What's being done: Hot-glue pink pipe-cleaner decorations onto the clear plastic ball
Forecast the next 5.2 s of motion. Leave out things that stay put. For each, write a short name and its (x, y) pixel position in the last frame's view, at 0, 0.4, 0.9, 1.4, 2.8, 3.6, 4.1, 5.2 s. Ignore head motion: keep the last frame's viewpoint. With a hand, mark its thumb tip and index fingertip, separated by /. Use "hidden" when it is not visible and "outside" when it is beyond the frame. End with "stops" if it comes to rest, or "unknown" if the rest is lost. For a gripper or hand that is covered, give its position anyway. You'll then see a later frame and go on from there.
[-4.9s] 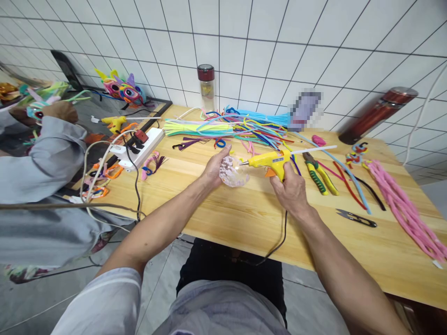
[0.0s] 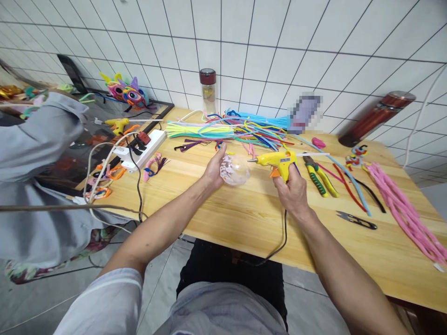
clear plastic ball with pink decorations: (235, 169) (245, 165) (244, 155) (249, 159) (244, 180) stops
yellow hot glue gun: (279, 161) (285, 156) (284, 155) (284, 153) (279, 167) (274, 169) stops
left hand: (227, 139)/(228, 157) (237, 154)/(233, 160) (246, 159)/(240, 156) (246, 159)/(244, 154) (248, 155)/(233, 171) (248, 156)/(232, 171) stops
right hand: (275, 174)/(281, 175) (279, 170)/(284, 173) (279, 172)/(281, 172) (280, 171)/(281, 172) (280, 179)/(282, 180) (279, 184)/(278, 179) stops

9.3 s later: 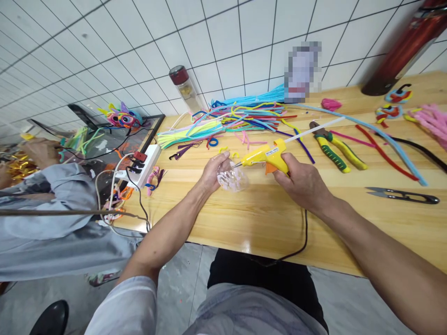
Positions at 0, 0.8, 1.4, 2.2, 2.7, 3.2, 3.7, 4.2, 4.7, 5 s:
clear plastic ball with pink decorations: (233, 177) (232, 175) (231, 171) (231, 170) (232, 170) stops
yellow hot glue gun: (267, 154) (270, 154) (267, 156) (268, 156) (269, 157) (272, 155) (273, 155) (275, 152) (273, 156) (277, 151)
right hand: (277, 171)/(275, 162) (274, 169)/(276, 167) (272, 171)/(275, 169) (272, 171)/(277, 170) (273, 171)/(279, 171) (274, 170)/(280, 170) stops

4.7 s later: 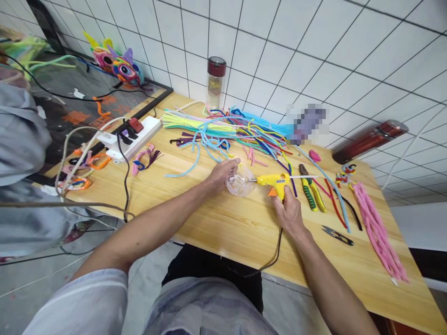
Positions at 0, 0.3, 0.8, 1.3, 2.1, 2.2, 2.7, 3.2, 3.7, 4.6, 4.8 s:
clear plastic ball with pink decorations: (241, 180) (241, 179) (239, 178) (240, 178) (240, 178) (240, 178) (241, 179) (240, 176) (245, 170) (248, 168) (249, 169)
left hand: (243, 157)/(231, 170) (240, 157)/(231, 169) (241, 155)/(228, 168) (241, 156)/(229, 169) (242, 155)/(229, 168) (243, 155)/(230, 169) (242, 156)/(230, 168) (236, 148)/(229, 168) (237, 158)/(235, 162) (243, 163)/(240, 165) (243, 164)/(240, 166)
right hand: (272, 194)/(279, 197) (275, 192)/(278, 195) (271, 194)/(276, 197) (272, 193)/(276, 196) (274, 192)/(278, 195) (273, 192)/(277, 194) (273, 193)/(274, 193) (271, 193)/(275, 195) (272, 193)/(274, 193) (276, 181)/(275, 184) (275, 183)/(276, 187)

